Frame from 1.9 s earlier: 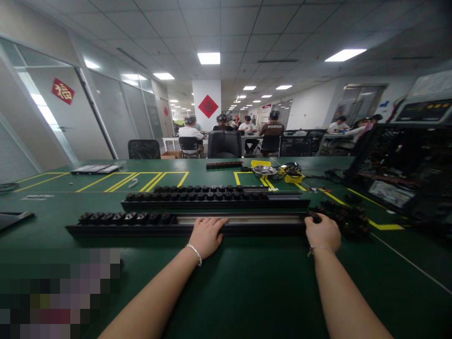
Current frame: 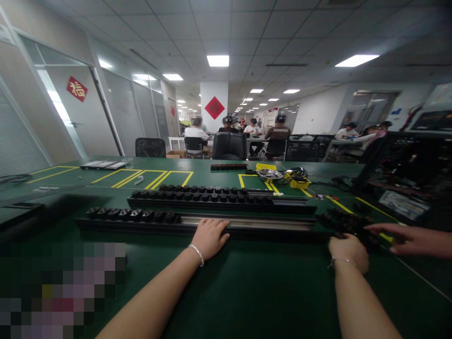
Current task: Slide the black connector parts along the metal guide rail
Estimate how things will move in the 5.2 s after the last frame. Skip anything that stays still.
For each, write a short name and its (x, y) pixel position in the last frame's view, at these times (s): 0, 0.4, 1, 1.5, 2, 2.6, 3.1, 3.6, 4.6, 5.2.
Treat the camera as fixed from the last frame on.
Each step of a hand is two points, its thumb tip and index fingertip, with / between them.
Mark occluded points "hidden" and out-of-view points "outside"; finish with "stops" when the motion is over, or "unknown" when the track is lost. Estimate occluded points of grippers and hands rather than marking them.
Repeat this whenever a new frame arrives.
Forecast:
black connector part: (172, 217) hidden hidden hidden hidden (184, 215) (188, 215) (191, 215) (197, 216) (202, 217)
left hand: (228, 234)/(230, 223) (198, 210)/(197, 207) (177, 214)/(170, 214) (182, 215)/(174, 214) (184, 216)/(177, 215) (188, 217)/(180, 215) (192, 217)/(183, 216) (195, 217)/(186, 217) (200, 220)/(194, 215) (206, 220)/(199, 216)
right hand: (332, 237)/(342, 234) (314, 221)/(312, 217) (292, 222)/(291, 228) stops

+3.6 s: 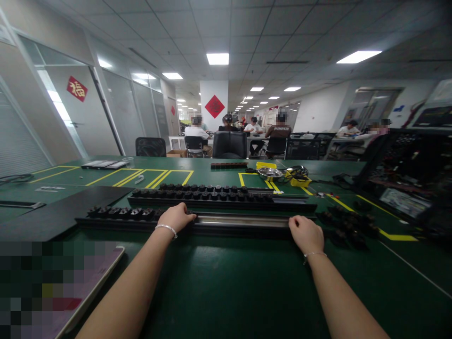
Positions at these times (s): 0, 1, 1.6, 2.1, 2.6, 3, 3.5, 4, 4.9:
black connector part: (191, 214) (197, 215) (202, 215) (204, 216) (207, 215) (209, 216) (210, 216) (212, 216) (215, 216)
left hand: (195, 215)/(186, 215) (201, 218)/(194, 214) (206, 218)/(199, 215) (209, 219)/(202, 215) (211, 219)/(203, 216) (212, 220)/(204, 218) (213, 221)/(206, 218) (214, 221)/(207, 218) (216, 222)/(211, 219)

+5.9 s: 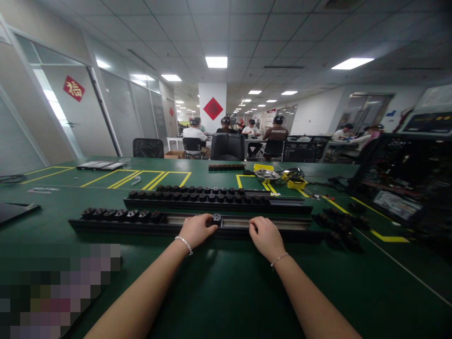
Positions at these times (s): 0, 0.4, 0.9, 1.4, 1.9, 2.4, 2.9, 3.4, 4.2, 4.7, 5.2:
black connector part: (217, 218) (220, 220) (222, 220) (225, 219) (227, 220) (229, 220) (232, 220) (235, 221) (242, 220) (244, 221) (247, 221)
left hand: (216, 226)/(213, 221) (218, 229)/(217, 220) (219, 231)/(218, 219) (220, 232)/(220, 220) (220, 234)/(223, 220) (220, 238)/(222, 219) (218, 238)/(220, 218) stops
right hand: (253, 224)/(250, 226) (240, 229)/(237, 220) (230, 226)/(230, 216) (226, 223)/(228, 216) (226, 222)/(228, 217) (229, 222)/(231, 216) (231, 221)/(232, 217) (234, 222)/(235, 218) (241, 222)/(243, 218) (243, 222)/(244, 219) (245, 222)/(247, 218)

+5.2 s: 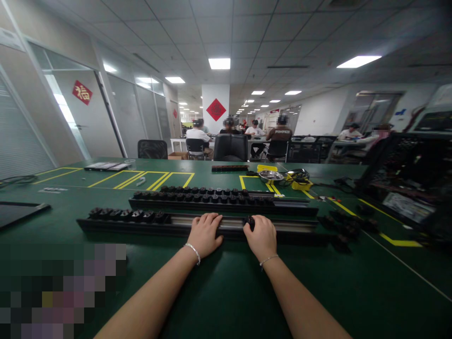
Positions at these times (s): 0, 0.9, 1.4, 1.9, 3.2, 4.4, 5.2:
black connector part: (251, 222) (255, 222) (258, 222) (261, 222) (266, 223) (276, 223) (281, 223)
right hand: (249, 223)/(251, 220) (254, 224)/(255, 220) (257, 224)/(258, 220) (259, 224)/(260, 220) (263, 225)/(265, 221) (273, 225)/(274, 221) (278, 225)/(281, 221)

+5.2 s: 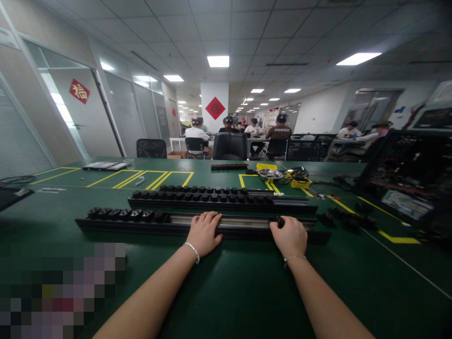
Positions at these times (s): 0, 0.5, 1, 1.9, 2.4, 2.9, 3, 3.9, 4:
black connector part: (280, 221) (284, 221) (288, 222) (293, 222) (297, 222) (303, 222) (304, 222) (317, 224) (318, 224)
right hand: (277, 223)/(280, 219) (281, 223)/(284, 219) (284, 222)/(287, 219) (289, 223)/(292, 219) (293, 222)/(296, 220) (298, 223)/(302, 220) (299, 223)/(303, 221) (310, 223)/(316, 221) (312, 223)/(318, 221)

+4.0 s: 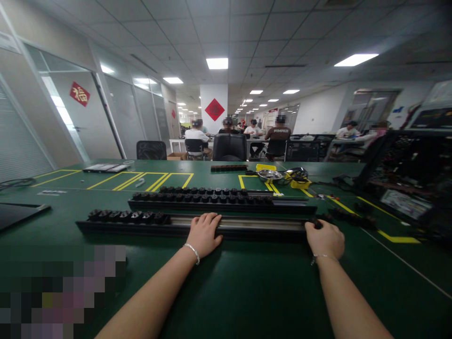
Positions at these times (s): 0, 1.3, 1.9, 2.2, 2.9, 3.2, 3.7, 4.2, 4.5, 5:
black connector part: (318, 224) (340, 226) (335, 223) hidden hidden hidden hidden hidden hidden hidden
black connector part: (160, 218) (160, 218) (160, 218) (160, 218) (164, 216) (166, 216) (177, 215) (182, 217) (185, 218) (189, 216)
left hand: (221, 236)/(222, 217) (221, 236)/(221, 217) (224, 231)/(221, 217) (201, 212)/(198, 210) (163, 216)/(160, 215) (168, 217)/(164, 216) (179, 217)/(176, 221) (184, 217)/(182, 216) (184, 221)/(184, 214) (192, 221)/(191, 216)
right hand: (311, 223)/(317, 221) (336, 226)/(339, 224) (329, 222)/(330, 218) (279, 219)/(279, 223) (276, 222)/(272, 224) stops

